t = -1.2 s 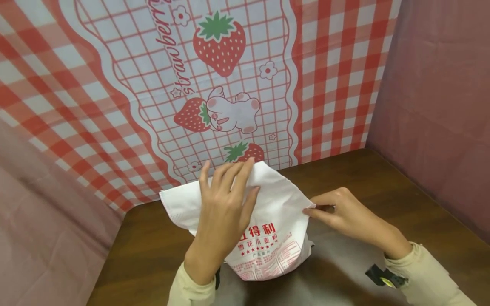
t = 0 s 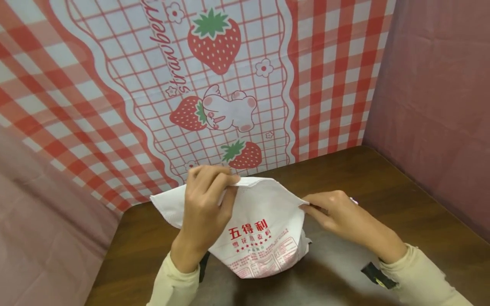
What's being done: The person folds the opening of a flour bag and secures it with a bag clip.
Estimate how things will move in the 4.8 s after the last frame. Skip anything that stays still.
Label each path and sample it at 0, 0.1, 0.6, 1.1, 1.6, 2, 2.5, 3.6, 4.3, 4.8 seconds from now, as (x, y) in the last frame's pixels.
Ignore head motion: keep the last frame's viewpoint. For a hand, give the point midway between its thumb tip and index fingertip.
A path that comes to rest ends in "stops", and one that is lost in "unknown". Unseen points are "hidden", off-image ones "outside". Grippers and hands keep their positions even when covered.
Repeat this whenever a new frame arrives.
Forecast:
white flour bag with red print: (249, 224) (249, 225) (248, 227) (247, 228) (247, 230) (245, 229) (242, 230) (244, 231) (240, 234) (236, 236)
left hand: (242, 180) (242, 181) (238, 187) (236, 193) (232, 202) (225, 208) (219, 210) (232, 201) (232, 209) (231, 207)
right hand: (304, 209) (304, 209) (306, 210) (306, 210) (304, 209) (300, 211) (293, 208) (292, 212) (274, 213) (239, 212)

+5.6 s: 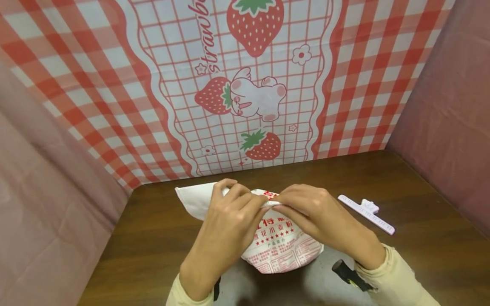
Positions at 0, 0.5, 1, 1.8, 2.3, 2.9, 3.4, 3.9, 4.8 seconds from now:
right hand: (279, 209) (281, 210) (285, 210) (296, 210) (302, 212) (306, 210) (320, 210) (328, 211) (359, 192)

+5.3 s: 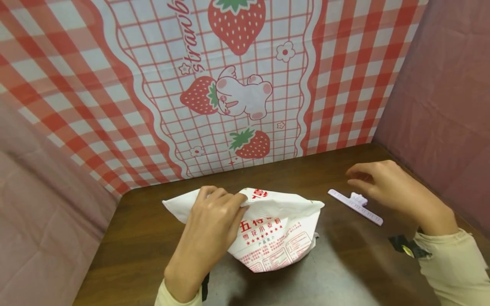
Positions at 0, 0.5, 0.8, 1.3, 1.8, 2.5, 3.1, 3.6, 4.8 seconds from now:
purple bag clip: (356, 205) (356, 205) (356, 205) (356, 205) (355, 205) (355, 200) (346, 185) (339, 178) (338, 173)
right hand: (351, 181) (355, 185) (359, 186) (356, 195) (359, 198) (353, 191) (345, 181) (341, 176) (340, 177)

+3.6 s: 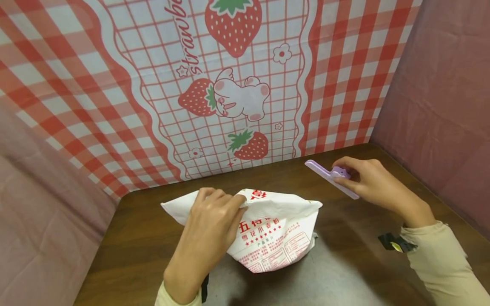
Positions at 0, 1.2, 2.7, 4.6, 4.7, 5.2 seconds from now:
purple bag clip: (334, 178) (328, 172) (303, 196) (293, 207) (292, 207) (287, 211)
right hand: (338, 176) (337, 176) (317, 199) (303, 210) (303, 210) (299, 213)

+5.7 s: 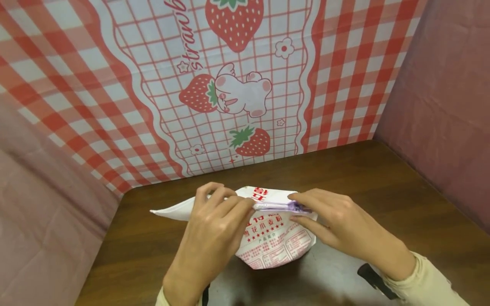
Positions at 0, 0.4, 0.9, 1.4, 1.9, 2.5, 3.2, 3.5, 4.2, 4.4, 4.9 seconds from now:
white flour bag with red print: (264, 227) (264, 227) (257, 226) (257, 226) (256, 226) (256, 225) (253, 216) (249, 209) (244, 194) (243, 191) (240, 179)
purple bag clip: (292, 207) (293, 210) (293, 210) (293, 210) (293, 210) (292, 209) (287, 197) (281, 188) (273, 172) (271, 168) (265, 157)
left hand: (257, 207) (260, 206) (253, 271) (240, 252) (254, 245) (253, 243) (251, 238) (248, 232) (243, 216) (243, 212) (240, 200)
right hand: (295, 211) (306, 206) (319, 233) (303, 233) (298, 231) (299, 231) (294, 225) (292, 218) (284, 204) (283, 200) (277, 189)

